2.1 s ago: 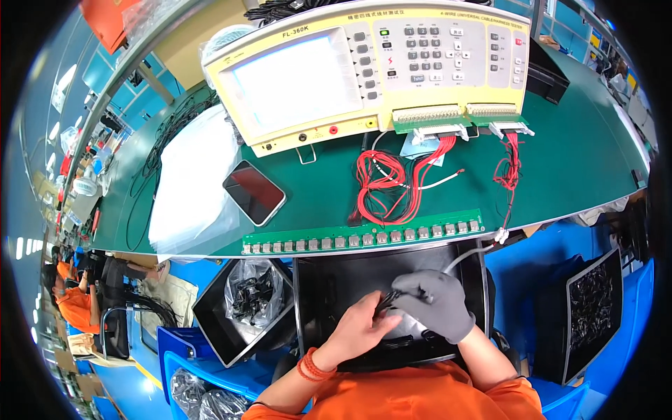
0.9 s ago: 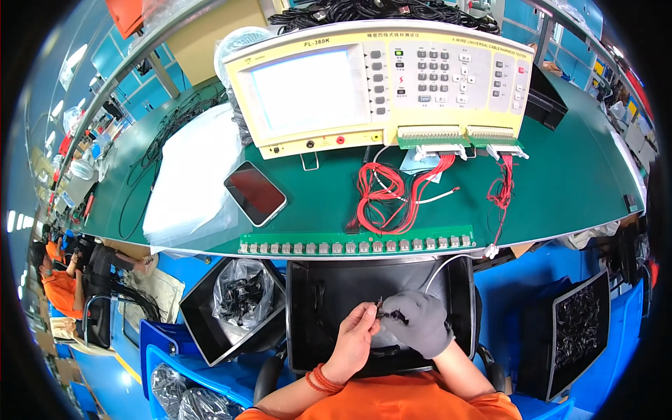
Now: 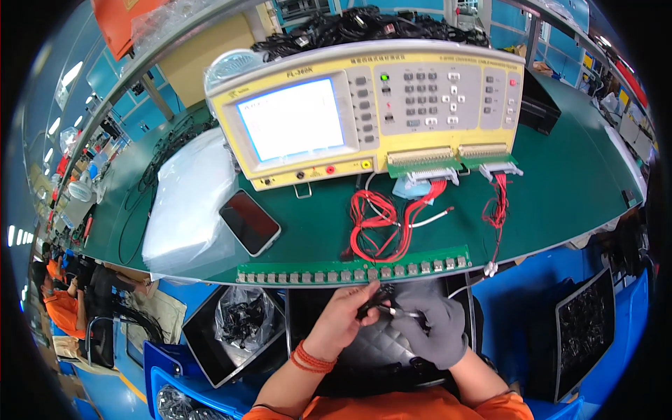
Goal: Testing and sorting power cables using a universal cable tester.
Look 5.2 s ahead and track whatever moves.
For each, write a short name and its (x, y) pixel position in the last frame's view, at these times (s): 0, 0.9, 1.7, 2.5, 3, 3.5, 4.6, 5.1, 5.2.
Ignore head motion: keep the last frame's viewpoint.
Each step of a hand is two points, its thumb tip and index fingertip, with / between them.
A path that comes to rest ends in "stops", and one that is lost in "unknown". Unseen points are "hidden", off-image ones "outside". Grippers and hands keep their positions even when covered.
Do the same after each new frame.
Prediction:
coiled black USB cable: (380, 300) (241, 318) hidden hidden hidden hidden hidden hidden hidden
coiled black USB cable: hidden (389, 355) (365, 328) (368, 322) (381, 332) (388, 299) hidden hidden hidden
coiled black USB cable: hidden (329, 350) hidden hidden hidden hidden (339, 337) (359, 325) (363, 323)
white test lead: (458, 292) (452, 304) (454, 305) (445, 301) (455, 294) (458, 290) (445, 311) (453, 302) (454, 302)
left hand: (371, 280)/(382, 293) (248, 320)/(232, 314) (364, 339)/(360, 330) (367, 331)/(362, 326) (374, 322)/(383, 321) (372, 283)/(383, 289) (308, 337)/(305, 328) (358, 329)/(362, 324) (360, 330)/(356, 321)
right hand: (394, 321)/(406, 302) (392, 369)/(394, 361) (372, 335)/(374, 330) (376, 342)/(380, 336) (385, 332)/(391, 325) (393, 307)/(407, 291) (345, 350)/(356, 339) (369, 330)/(370, 324) (371, 328)/(371, 322)

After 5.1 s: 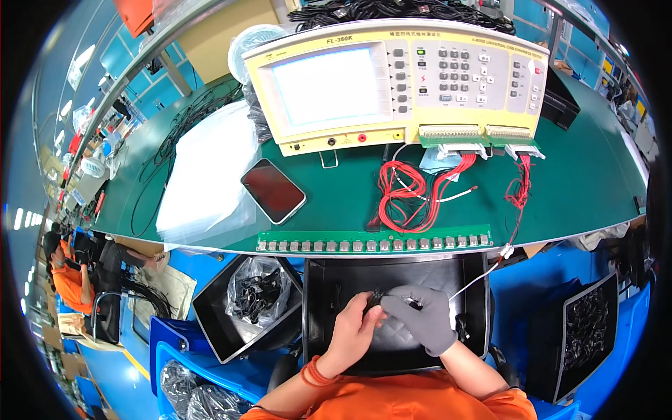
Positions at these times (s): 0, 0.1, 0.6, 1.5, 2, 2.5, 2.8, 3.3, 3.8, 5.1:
coiled black USB cable: (378, 300) (382, 299) (369, 296) (388, 305) (408, 271) (409, 275) (406, 274) (383, 307) (387, 315) (421, 263)
white test lead: (472, 281) (473, 281) (469, 279) (463, 267) (471, 265) (475, 266) (479, 268) (476, 286) (468, 266) (485, 263)
left hand: (377, 304)/(381, 300) (379, 305)/(376, 296) (378, 294)/(377, 297) (388, 297)/(390, 297) (398, 265)/(395, 278) (397, 261)/(405, 281) (399, 258)/(400, 270) (383, 314)/(370, 317) (388, 320)/(385, 322) (405, 247)/(417, 262)
right hand: (389, 306)/(390, 300) (391, 303)/(390, 297) (396, 310)/(398, 302) (400, 310)/(408, 303) (417, 285)/(416, 279) (422, 285)/(422, 279) (417, 288)/(418, 279) (393, 315)/(395, 299) (392, 307)/(394, 300) (440, 272)/(443, 250)

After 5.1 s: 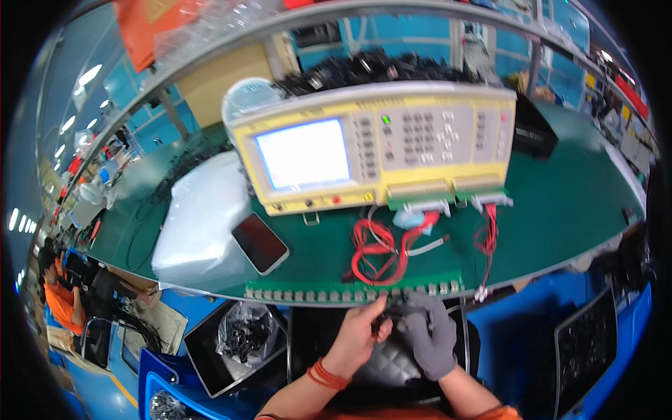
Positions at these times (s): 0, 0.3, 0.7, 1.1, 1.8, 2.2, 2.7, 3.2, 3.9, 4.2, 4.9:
coiled black USB cable: (395, 310) (396, 307) (395, 308) (401, 325) (344, 334) (353, 342) (359, 361) (364, 346) (365, 352) (398, 348) (484, 308)
white test lead: (460, 306) (459, 293) (459, 297) (459, 301) (459, 309) (441, 323) (446, 318) (451, 313) (445, 335) stops
left hand: (381, 295)/(393, 308) (384, 294)/(392, 303) (384, 297)/(394, 313) (390, 318)/(402, 327) (349, 335)/(351, 336) (346, 339)/(356, 340) (365, 369)/(361, 351) (359, 359)/(362, 360) (354, 343)/(386, 338) (346, 361)/(354, 376) (372, 371)/(378, 383)
right hand: (412, 317)/(415, 298) (415, 312)/(412, 299) (418, 315)/(416, 305) (415, 329)/(416, 310) (430, 341)/(431, 332) (363, 374)/(370, 371) (379, 357)/(381, 351) (406, 343)/(405, 344) (370, 372)/(383, 349) (410, 354)/(412, 346) (516, 307)/(498, 313)

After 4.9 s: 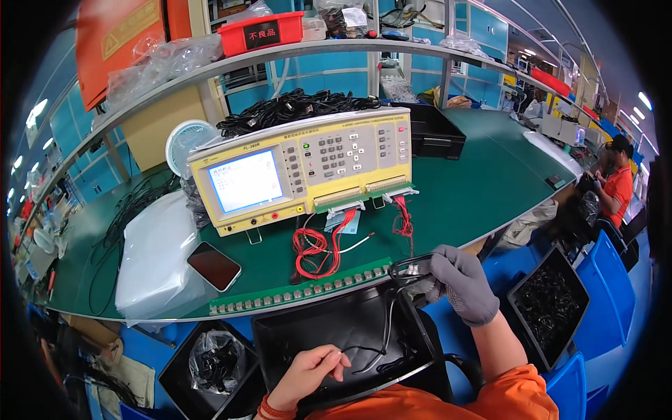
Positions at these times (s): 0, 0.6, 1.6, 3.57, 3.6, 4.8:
coiled black USB cable: (410, 269) (364, 304) (343, 315) (283, 102) (283, 102) hidden
left hand: (337, 353)/(347, 365) (354, 338)/(339, 306) (339, 322)/(345, 334) (289, 375)/(298, 369) (279, 380)/(288, 375) (222, 365)/(219, 370)
right hand: (435, 260)/(424, 271) (391, 295)/(373, 305) (357, 320)/(359, 310) (296, 78)/(301, 70) (291, 102)/(293, 91) (256, 369)/(255, 369)

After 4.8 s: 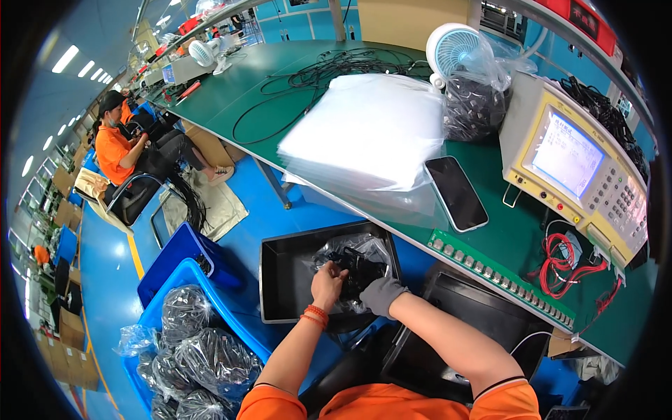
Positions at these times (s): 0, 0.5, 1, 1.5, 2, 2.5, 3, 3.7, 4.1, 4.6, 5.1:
clear plastic bag of black cables: (353, 271) (341, 275) (344, 273) (352, 270) (355, 271) (342, 274) (327, 268) (337, 277) (333, 274) (343, 268) (355, 275)
left hand: (345, 272)/(336, 274) (322, 275)/(311, 268) (349, 285)/(346, 278) (345, 265)/(340, 264) (311, 241)/(309, 245) (291, 229)/(287, 234) (270, 241)/(280, 254) (274, 269)/(281, 277) (272, 247)/(279, 258) (352, 265)/(345, 234) (447, 405)/(452, 393)
right hand: (378, 303)/(375, 300) (370, 291)/(376, 278) (370, 255)/(373, 251) (363, 245)/(371, 245) (386, 250)/(389, 243) (374, 259)/(383, 254) (385, 238)/(380, 233) (403, 248)/(397, 246) (387, 239)/(381, 247) (442, 301)/(444, 276) (473, 376)/(471, 359)

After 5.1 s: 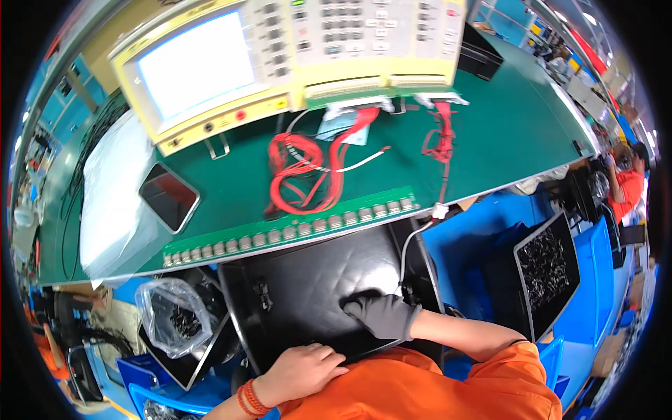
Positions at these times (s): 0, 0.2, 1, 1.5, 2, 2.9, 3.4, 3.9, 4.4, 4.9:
coiled black USB cable: (362, 300) (417, 287) (352, 283) (310, 293) (316, 310) (330, 317) (318, 264) (331, 323) (163, 319) hidden
coiled black USB cable: hidden (388, 318) (388, 318) (388, 318) (388, 318) (388, 318) (388, 318) (383, 314) (379, 310) (331, 297)
white test lead: (404, 252) (404, 252) (441, 255) (445, 260) (407, 239) (396, 231) (406, 225) (416, 248) (402, 238) (406, 237)
left hand: (345, 369)/(339, 354) (368, 363)/(352, 354) (347, 294)/(346, 288) (319, 286)/(325, 281) (319, 293)/(324, 292) (337, 297)/(345, 310) (311, 241)/(326, 261) (329, 300)/(325, 314) (174, 315)/(165, 314) (306, 297)/(333, 304)
right hand: (364, 313)/(347, 301) (416, 272)/(415, 260) (369, 285)/(368, 267) (323, 318)/(328, 307) (339, 297)/(337, 286) (338, 286)/(328, 282) (353, 247)/(343, 237) (342, 313)/(332, 292) (385, 311)/(388, 306) (336, 299)/(332, 286)

